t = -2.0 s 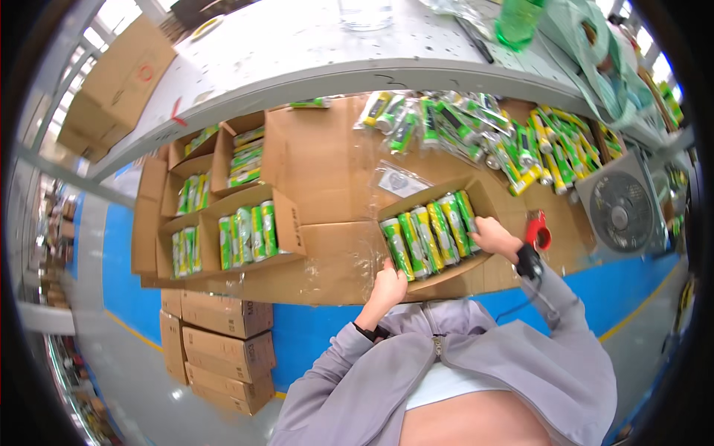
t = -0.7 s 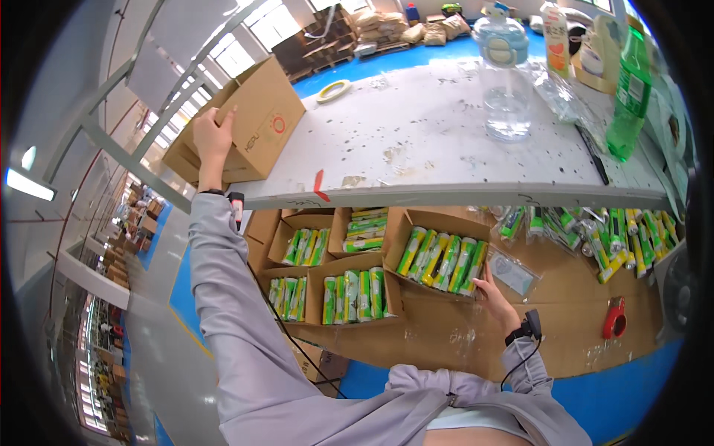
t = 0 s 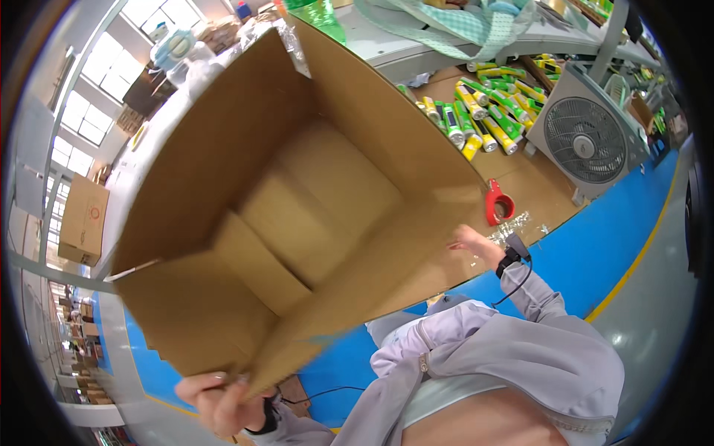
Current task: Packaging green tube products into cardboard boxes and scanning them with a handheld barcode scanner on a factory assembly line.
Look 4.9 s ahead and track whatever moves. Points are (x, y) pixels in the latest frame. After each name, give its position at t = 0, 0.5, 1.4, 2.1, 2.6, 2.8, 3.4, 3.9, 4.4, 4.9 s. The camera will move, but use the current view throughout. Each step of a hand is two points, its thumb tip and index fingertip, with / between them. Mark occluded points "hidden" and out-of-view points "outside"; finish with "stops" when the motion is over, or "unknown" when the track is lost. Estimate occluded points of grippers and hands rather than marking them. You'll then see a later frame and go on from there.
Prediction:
open brown cardboard box: (296, 212) (417, 255) (421, 259) (440, 257) (442, 258) (441, 257) stops
bagged yellow flashlight: hidden (436, 151) (466, 163) (412, 273) (408, 271) (403, 272) (397, 264) stops
bagged green flashlight: hidden hidden hidden hidden hidden hidden hidden (385, 152) (473, 224) (437, 242)
left hand: (264, 373)/(243, 376) (407, 312)/(399, 306) (375, 275)/(363, 265) (397, 274)/(383, 252) (401, 271)/(385, 257) (398, 274)/(383, 259) (395, 272)/(381, 258) (395, 272)/(380, 263) (398, 271)/(381, 257) (400, 270)/(384, 255)
right hand: (445, 231)/(440, 230) (448, 156)/(448, 147) (465, 180)/(455, 158) (405, 257)/(406, 269) (403, 275)/(410, 278) (405, 277)/(410, 279) (397, 149)/(405, 143) (383, 141)/(386, 152) (477, 228)/(482, 215) (445, 212)/(453, 210)

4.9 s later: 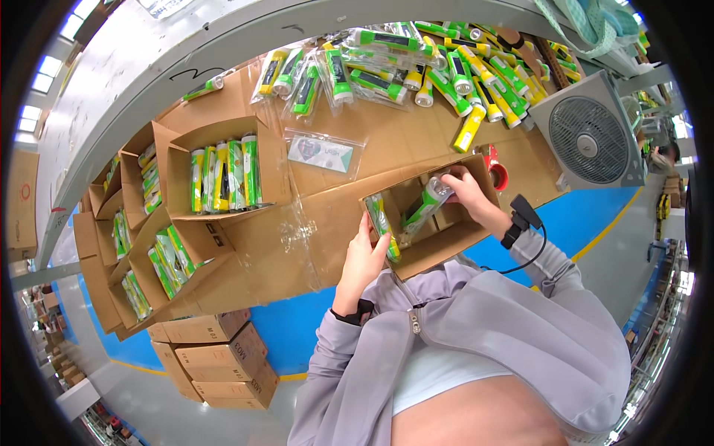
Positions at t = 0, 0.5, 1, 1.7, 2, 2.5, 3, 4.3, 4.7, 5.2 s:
open brown cardboard box: (430, 216) (433, 216) (428, 217) (427, 221) (426, 221) (422, 220) (411, 211) (415, 218) (414, 217) (405, 207)
bagged green flashlight: (426, 205) (438, 220) (438, 223) (408, 219) (409, 210) (377, 221) stops
bagged green flashlight: hidden hidden hidden (368, 88) (368, 88) (368, 88) (378, 104) (426, 192) (424, 192) (427, 184)
left hand: (386, 236)/(364, 214) (388, 234)/(367, 211) (385, 229)/(366, 208) (397, 228)/(373, 209) (398, 228)/(374, 210) (381, 240)/(368, 223) (371, 244)/(357, 231) (370, 240)/(358, 219) stops
right hand: (442, 174)/(445, 170) (463, 214)/(441, 186) (413, 221)/(420, 210) (408, 208)/(420, 207) (410, 221)/(412, 218) (381, 113)/(380, 120) (375, 115)/(383, 102) (436, 180)/(449, 166) (416, 198)/(422, 182) (416, 183)/(426, 175)

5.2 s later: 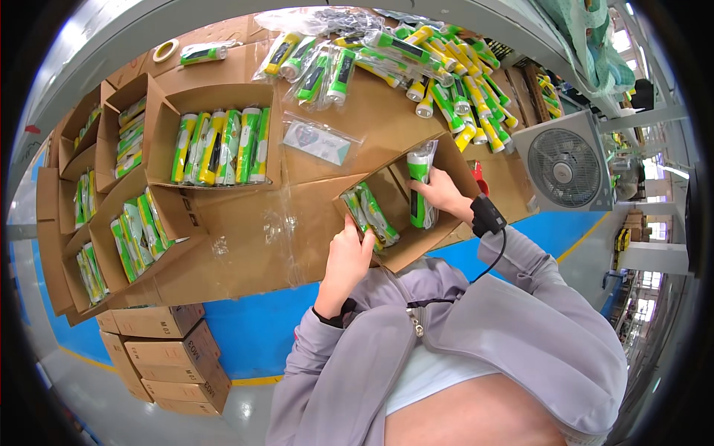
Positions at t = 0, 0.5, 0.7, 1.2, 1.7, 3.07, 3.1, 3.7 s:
bagged green flashlight: (421, 187) (399, 211) (394, 211) (386, 222) (388, 222) (377, 211) stops
bagged green flashlight: (341, 75) (341, 75) (341, 75) hidden hidden (398, 260) (398, 260) (447, 255)
left hand: (369, 231)/(351, 217) (377, 234)/(352, 217) (356, 215)/(351, 219) (322, 92)/(315, 94) (341, 97)/(336, 95) (403, 272)/(376, 225) (402, 273)/(374, 227) (399, 264)/(441, 226)
right hand: (410, 185)/(419, 180) (391, 209)/(404, 198) (391, 217)/(401, 209) (383, 222)/(392, 219) (382, 220)/(394, 219) (395, 300)/(391, 282) (395, 301)/(391, 283) (427, 241)/(413, 248)

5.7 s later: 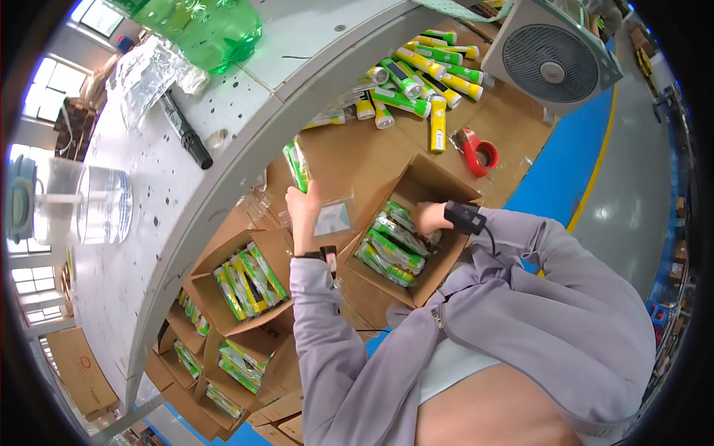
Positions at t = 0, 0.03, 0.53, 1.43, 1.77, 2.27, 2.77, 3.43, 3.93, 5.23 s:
bagged green flashlight: (297, 165) (297, 169) (446, 264) (420, 250) (428, 201) (409, 203) (441, 310) (419, 270) (408, 194) (404, 211)
bagged green flashlight: hidden hidden hidden hidden hidden hidden (286, 153) (286, 153) (286, 153) (368, 200)
left hand: (311, 180)/(298, 192) (317, 185)/(300, 194) (438, 286)/(407, 271) (386, 231)/(356, 224) (294, 212)/(282, 208) (367, 213)/(349, 195) (444, 309)/(431, 277) (404, 262)/(379, 235) (378, 235)/(367, 211) (393, 248)/(387, 231)
right hand: (432, 249)/(428, 243) (420, 238)/(420, 235) (428, 226)/(415, 217) (438, 249)/(447, 231) (422, 203)/(427, 195) (430, 216)/(425, 201) (456, 315)/(415, 269) (436, 284)/(427, 255) (449, 187)/(446, 181) (386, 232)/(376, 212)

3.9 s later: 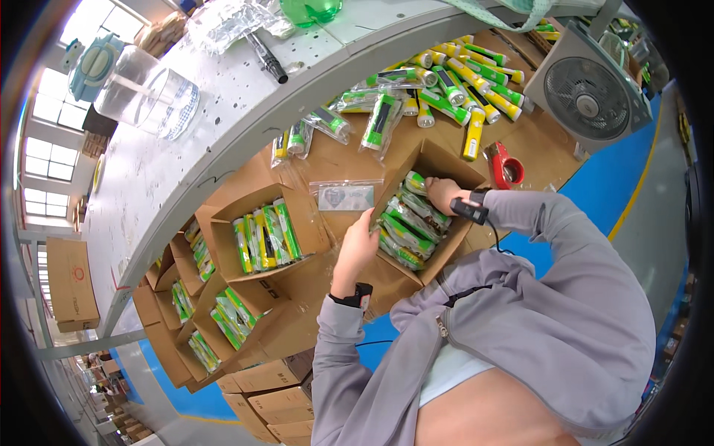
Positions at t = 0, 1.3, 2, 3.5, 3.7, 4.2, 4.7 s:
bagged green flashlight: (328, 124) (391, 176) (433, 193) (433, 203) (429, 197) hidden hidden
bagged green flashlight: (297, 138) (297, 138) (297, 138) hidden (355, 159) (398, 230) (405, 234)
left hand: (394, 220)/(388, 196) (406, 222)/(403, 206) (431, 279)/(436, 259) (325, 166)/(326, 163) (332, 179)/(323, 168) (402, 272)/(400, 259) (401, 270)/(362, 249)
right hand: (467, 196)/(465, 191) (402, 205)/(396, 193) (447, 192)/(445, 184) (459, 215)/(460, 213) (444, 198)/(453, 192) (403, 223)/(399, 221) (398, 237)/(407, 217)

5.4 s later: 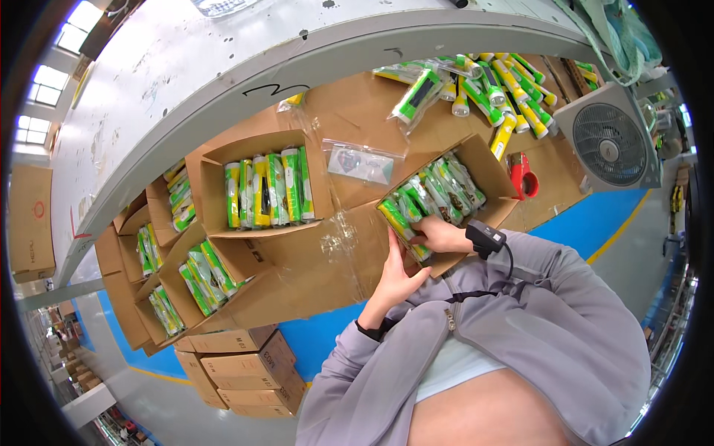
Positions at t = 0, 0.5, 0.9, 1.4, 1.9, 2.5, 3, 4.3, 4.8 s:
bagged green flashlight: (416, 96) (407, 110) (410, 111) (448, 185) (419, 203) (428, 205) (419, 211) hidden (423, 217)
bagged green flashlight: hidden hidden (338, 105) (338, 105) (338, 105) (338, 105) (338, 105) (451, 157) (473, 198)
left hand: (426, 268)/(388, 225) (426, 270)/(389, 229) (425, 272)/(388, 233) (423, 267)/(385, 226) (428, 262)/(390, 226) (432, 261)/(394, 228) (409, 241)/(378, 217) (439, 156)/(431, 152) (395, 237)/(376, 227)
right hand: (413, 242)/(415, 235) (415, 107)/(408, 103) (430, 114)/(426, 101) (479, 182)/(471, 163) (427, 220)/(434, 203) (433, 221)/(443, 208) (425, 220)/(436, 219) (446, 188)/(437, 160) (472, 213)/(472, 188)

